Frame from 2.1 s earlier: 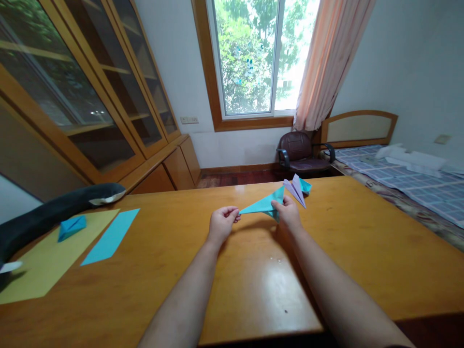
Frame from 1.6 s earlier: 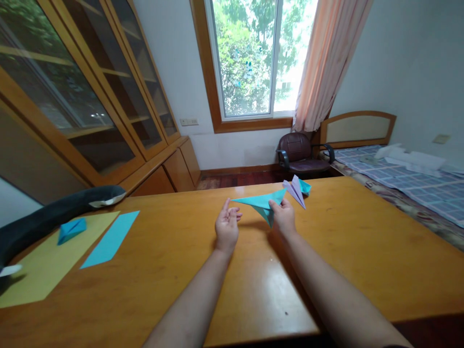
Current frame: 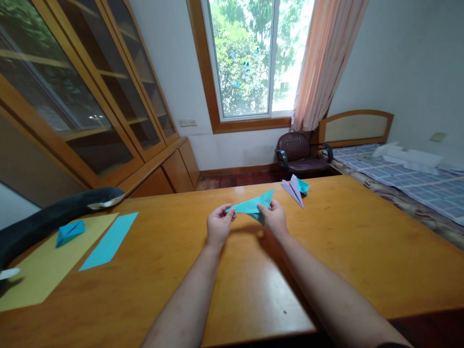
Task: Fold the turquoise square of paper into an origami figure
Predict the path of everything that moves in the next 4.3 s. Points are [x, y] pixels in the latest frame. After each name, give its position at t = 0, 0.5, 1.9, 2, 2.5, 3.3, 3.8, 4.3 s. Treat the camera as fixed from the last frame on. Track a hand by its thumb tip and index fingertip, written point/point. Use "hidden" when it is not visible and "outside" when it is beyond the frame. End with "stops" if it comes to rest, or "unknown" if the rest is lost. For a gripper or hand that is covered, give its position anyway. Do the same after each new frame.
turquoise origami paper: [252, 206] [257, 204] [245, 217] [245, 217] [243, 222] [237, 219] [233, 224] [234, 225]
left hand: [236, 208]/[232, 205] [226, 205]/[227, 206] [238, 224]/[243, 216] [237, 222]/[242, 216] [241, 238]/[240, 226] [241, 222]/[241, 221] [243, 216]/[240, 218] [243, 215]/[242, 215]
right hand: [258, 204]/[261, 205] [263, 202]/[265, 201] [256, 220]/[254, 219] [257, 219]/[254, 220] [256, 220]/[252, 221] [255, 217]/[252, 218] [253, 213]/[252, 213] [254, 210]/[255, 211]

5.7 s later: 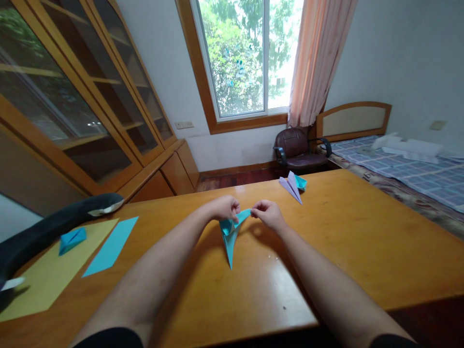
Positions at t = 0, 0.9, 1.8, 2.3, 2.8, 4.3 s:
turquoise origami paper: [232, 230] [232, 228] [245, 222] [247, 220] [252, 215] [246, 226]
left hand: [237, 224]/[237, 218] [236, 222]/[236, 216] [247, 214]/[244, 208] [249, 211]/[248, 206] [237, 208]/[243, 214] [237, 210]/[239, 213]
right hand: [251, 211]/[252, 212] [253, 203]/[256, 203] [246, 213]/[251, 218] [246, 214]/[251, 218] [251, 209]/[249, 211] [249, 223]/[246, 216]

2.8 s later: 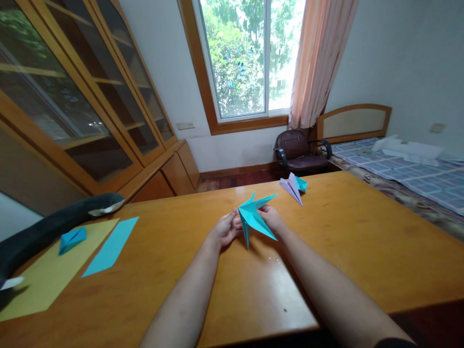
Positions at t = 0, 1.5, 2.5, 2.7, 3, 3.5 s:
turquoise origami paper: [253, 217] [247, 227] [249, 224] stops
left hand: [238, 209]/[244, 215] [238, 212]/[240, 214] [241, 220]/[242, 212] [243, 223]/[243, 213] [240, 221]/[237, 212] [238, 222]/[232, 214]
right hand: [252, 211]/[250, 212] [250, 225]/[247, 217] [256, 218]/[254, 210] [258, 219]/[254, 211] [259, 219]/[256, 209] [260, 218]/[261, 208]

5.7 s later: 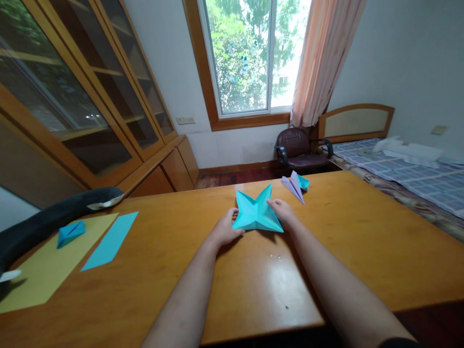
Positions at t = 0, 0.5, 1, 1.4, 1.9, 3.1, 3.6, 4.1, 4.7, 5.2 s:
turquoise origami paper: [257, 212] [249, 210] [249, 207] [249, 203] [249, 205] [249, 215] [248, 215] [250, 223] [251, 229] [251, 217]
left hand: [245, 233]/[242, 212] [244, 226]/[242, 216] [241, 219]/[239, 212] [237, 212]/[235, 208] [242, 210]/[241, 209] [248, 213]/[249, 214] [250, 215]/[247, 216] [250, 218]/[247, 217] [252, 225]/[247, 203] [253, 223]/[244, 206]
right hand: [266, 200]/[271, 208] [267, 214]/[261, 208] [262, 210]/[259, 211] [262, 206]/[265, 206] [261, 206]/[266, 205] [251, 212]/[254, 214] [251, 210]/[250, 217] [250, 216]/[253, 219] [249, 222]/[254, 225] [253, 211]/[255, 216]

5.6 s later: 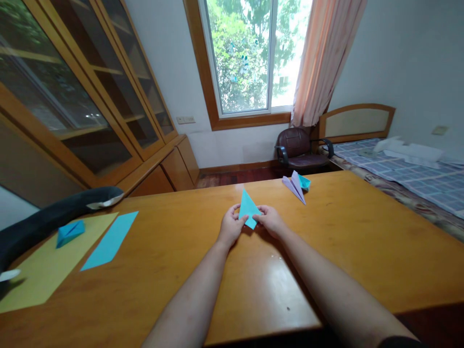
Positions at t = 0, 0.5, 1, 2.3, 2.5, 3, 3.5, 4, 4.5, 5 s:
left hand: [251, 216]/[243, 205] [248, 216]/[243, 211] [243, 215]/[246, 217] [243, 212]/[237, 210] [243, 212]/[237, 208] [247, 218]/[246, 211] [243, 215]/[244, 215] [244, 214]/[245, 216] [250, 217]/[247, 212] [247, 212]/[241, 208]
right hand: [252, 218]/[252, 214] [254, 215]/[252, 201] [257, 217]/[254, 217] [256, 211]/[255, 204] [255, 210]/[254, 199] [253, 218]/[249, 211] [255, 214]/[256, 217] [255, 212]/[254, 215] [251, 215]/[251, 206] [247, 223]/[248, 218]

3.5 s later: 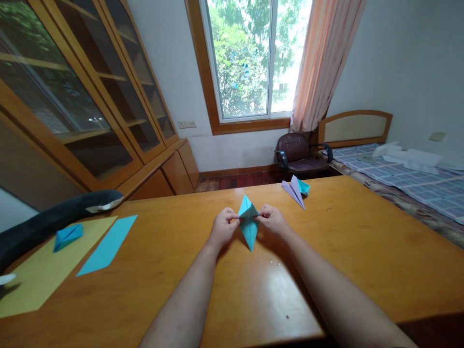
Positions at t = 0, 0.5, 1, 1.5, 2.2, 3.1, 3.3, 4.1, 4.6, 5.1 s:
left hand: [243, 219]/[243, 219] [243, 218]/[245, 220] [249, 221]/[246, 216] [246, 217]/[241, 212] [234, 216]/[231, 205] [252, 229]/[253, 218] [252, 233]/[253, 218] [251, 239]/[253, 238] [252, 238]/[253, 237] [251, 238]/[248, 241]
right hand: [255, 218]/[255, 222] [254, 217]/[253, 219] [250, 219]/[251, 211] [246, 227]/[248, 222] [258, 225]/[253, 223] [251, 229]/[246, 217] [251, 230]/[246, 218] [256, 237]/[250, 239] [254, 236]/[250, 238] [254, 235]/[254, 239]

